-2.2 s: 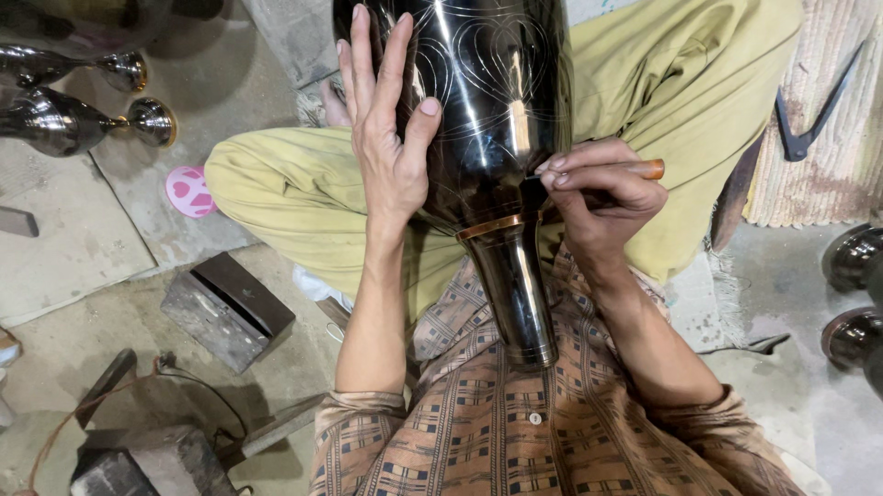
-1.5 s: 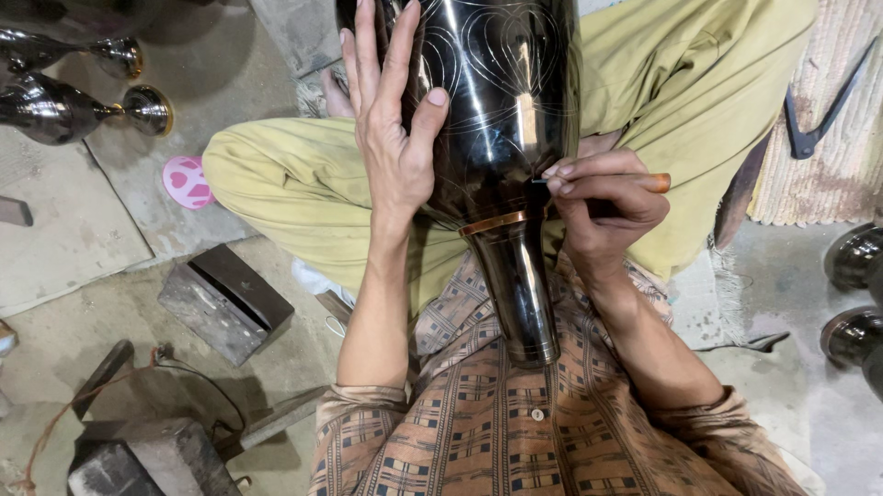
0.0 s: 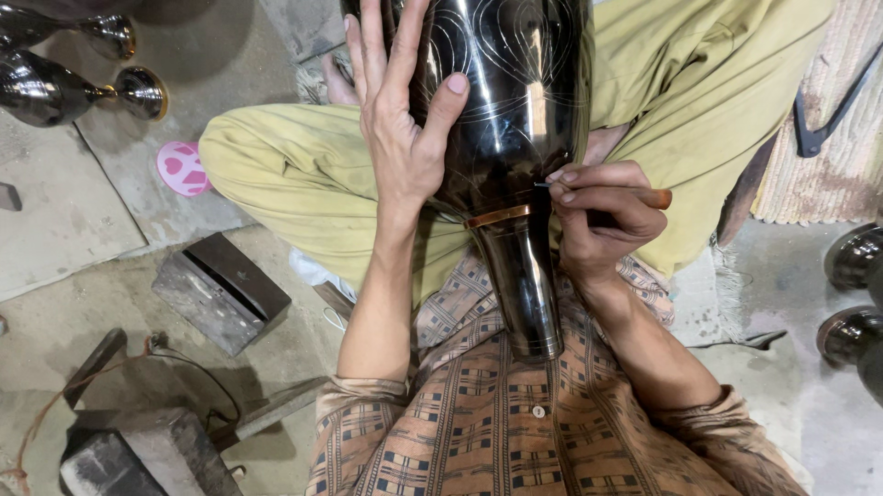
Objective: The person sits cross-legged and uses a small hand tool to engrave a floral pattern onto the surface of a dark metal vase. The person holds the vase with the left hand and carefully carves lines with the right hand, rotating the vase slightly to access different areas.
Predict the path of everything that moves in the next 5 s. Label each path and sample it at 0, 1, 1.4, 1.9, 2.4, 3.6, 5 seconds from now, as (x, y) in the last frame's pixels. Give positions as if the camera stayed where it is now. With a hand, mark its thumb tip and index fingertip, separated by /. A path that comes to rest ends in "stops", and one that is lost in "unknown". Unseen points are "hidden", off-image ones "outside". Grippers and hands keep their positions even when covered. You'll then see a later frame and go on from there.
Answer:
large black engraved metal vase: (490, 117) (488, 117) (493, 118) (492, 96) (498, 102) (509, 97) (517, 93)
engraving tool with orange handle: (607, 193) (649, 164) (668, 76) (652, 16) (669, 27) (621, 73) (621, 100)
left hand: (465, 82)/(418, 13) (461, 86)/(416, 5) (436, 69)/outside (391, 90)/(346, 23) (387, 91)/(342, 21) (439, 41)/outside (435, 42)/outside
right hand: (553, 181)/(563, 197) (617, 162)/(622, 163) (635, 13)/(612, 45) outside/(598, 17) (621, 16)/outside (552, 90)/(560, 85) (555, 109)/(561, 112)

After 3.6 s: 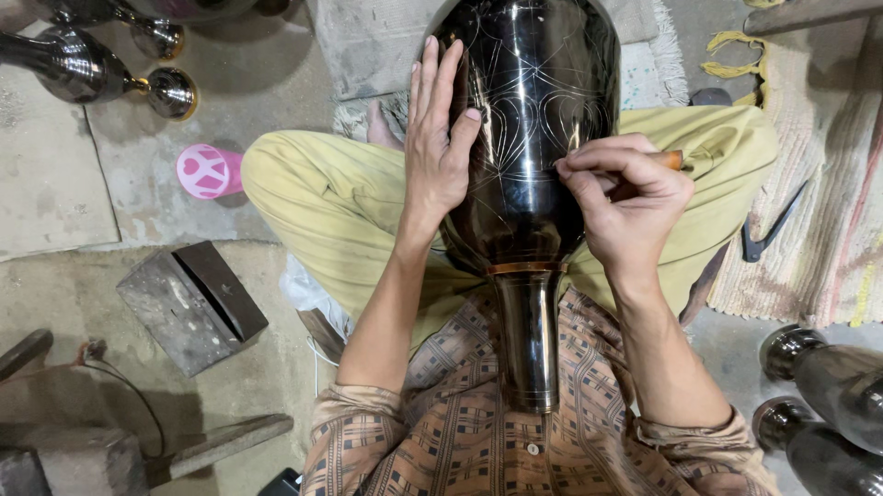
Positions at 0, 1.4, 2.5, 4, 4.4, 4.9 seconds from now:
engraving tool with orange handle: (621, 163) (619, 182) (616, 198) (613, 223) (611, 230) (625, 225)
right hand: (565, 166)/(574, 162) (566, 180)/(573, 182) (563, 195)/(572, 200) (562, 218)/(568, 226) (562, 225)/(567, 239) (598, 214)/(588, 225)

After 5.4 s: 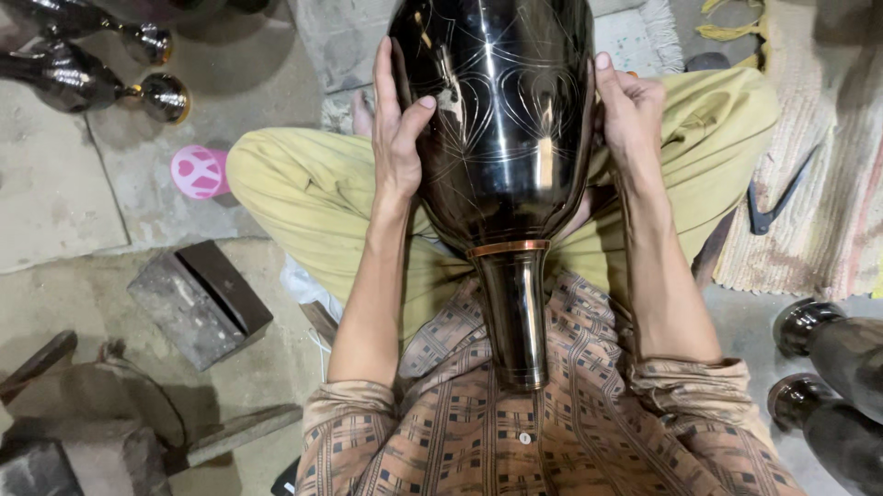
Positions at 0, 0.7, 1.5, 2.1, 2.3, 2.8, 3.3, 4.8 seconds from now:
engraving tool with orange handle: (624, 99) (620, 137) (606, 137) (608, 149) (606, 150) (604, 165) (601, 177) (594, 213)
left hand: (428, 105)/(383, 41) (422, 118)/(392, 64) (433, 126)/(403, 64) (432, 130)/(403, 67) (432, 130)/(403, 66) (432, 131)/(403, 67) (429, 125)/(396, 65) (471, 128)/(472, 67)
right hand: (603, 57)/(582, 85) (570, 152)/(594, 105) (554, 151)/(551, 151) (555, 160)/(555, 155) (552, 154)/(556, 151) (553, 170)/(555, 171) (550, 182)/(551, 185) (543, 210)/(546, 216)

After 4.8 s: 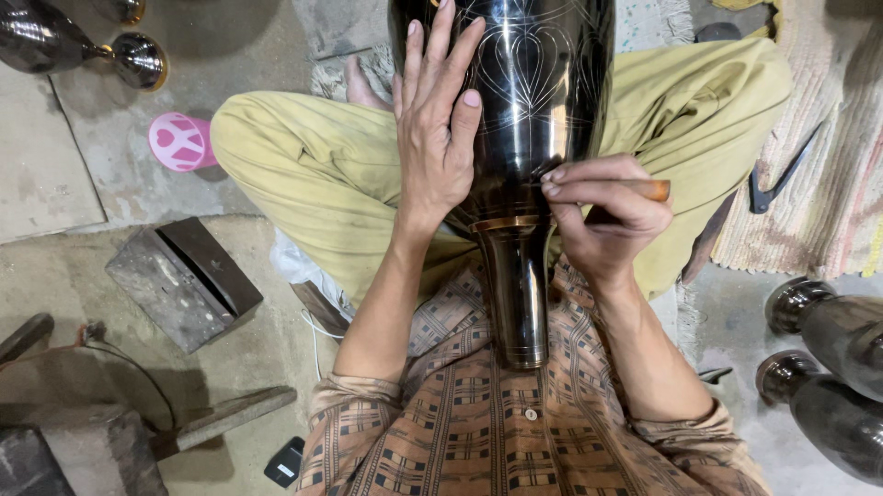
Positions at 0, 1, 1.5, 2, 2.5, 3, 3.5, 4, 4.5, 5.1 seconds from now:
large black engraved metal vase: (506, 120) (507, 118) (508, 119) (510, 114) (505, 105) (510, 113) (522, 102) (514, 114) (524, 113) (531, 109)
engraving tool with orange handle: (604, 187) (601, 205) (708, 149) (660, 112) (629, 33) outside (664, 95) (644, 70) (647, 113) (649, 102)
left hand: (475, 93)/(476, 26) (474, 95)/(475, 30) (469, 92)/(468, 26) (471, 90)/(450, 23) (466, 81)/(401, 12) (409, 112)/(405, 68) (467, 62)/outside (429, 90)/(393, 27) (450, 106)/(410, 30) (472, 111)/(451, 25)
right hand: (550, 184)/(554, 190) (548, 199)/(552, 211) (674, 146)/(694, 134) (653, 74)/(628, 75) outside outside (631, 101)/(645, 57) (619, 45)/(619, 30) (591, 126)/(617, 74) (584, 103)/(596, 95)

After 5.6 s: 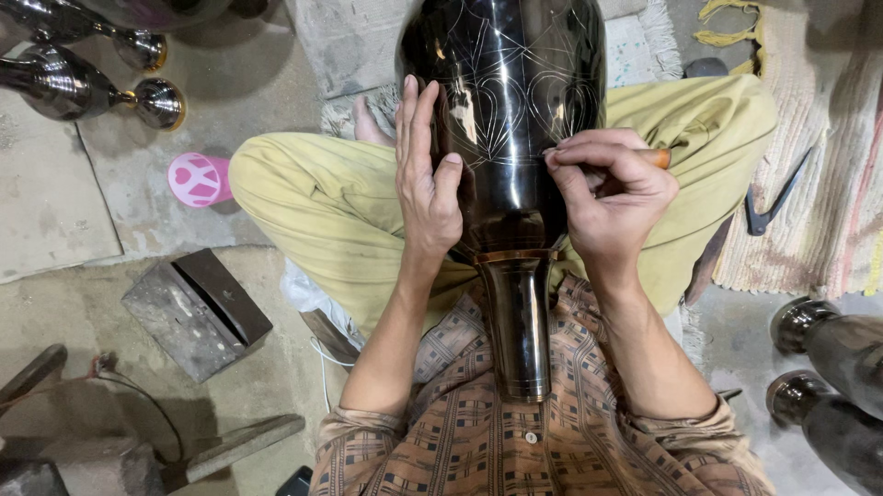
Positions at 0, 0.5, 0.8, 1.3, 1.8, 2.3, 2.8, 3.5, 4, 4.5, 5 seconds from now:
engraving tool with orange handle: (608, 158) (604, 168) (604, 174) (602, 189) (601, 199) (599, 210) (595, 221) (590, 229) (631, 145) (618, 172) (617, 167)
left hand: (452, 162)/(430, 87) (451, 159)/(429, 86) (450, 159)/(430, 86) (449, 157)/(430, 87) (450, 157)/(429, 87) (452, 154)/(429, 87) (450, 151)/(428, 86) (447, 152)/(424, 85) (399, 113)/(369, 79) (466, 119)/(405, 55) (450, 123)/(409, 62)
right hand: (554, 157)/(560, 158) (552, 168)/(560, 169) (552, 177)/(558, 179) (551, 192)/(557, 195) (550, 201)/(556, 205) (546, 209)/(553, 218) (546, 219)/(551, 228) (545, 230)/(548, 244) (592, 128)/(604, 107) (607, 145)/(593, 142) (606, 147)/(592, 141)

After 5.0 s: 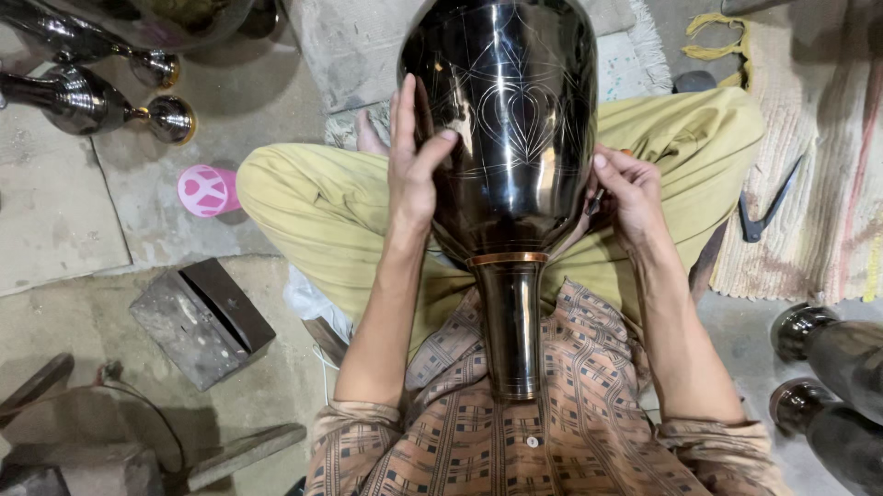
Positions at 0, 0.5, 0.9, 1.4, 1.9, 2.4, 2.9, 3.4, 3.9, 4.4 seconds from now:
engraving tool with orange handle: (610, 179) (630, 181) (598, 165) (596, 163) (595, 164) (596, 169) (595, 172) (595, 173) (595, 184) (594, 194)
left hand: (447, 136)/(409, 79) (439, 124)/(395, 74) (483, 137)/(446, 73) (478, 137)/(442, 74) (480, 136)/(443, 78) stops
right hand: (599, 160)/(586, 154) (602, 168)/(607, 144) (549, 168)/(566, 140) (544, 163)/(555, 155) (548, 166)/(556, 165) (548, 171)/(558, 167) (548, 172)/(555, 171) (548, 173)/(555, 174) (548, 184)/(555, 185) (546, 193)/(553, 194)

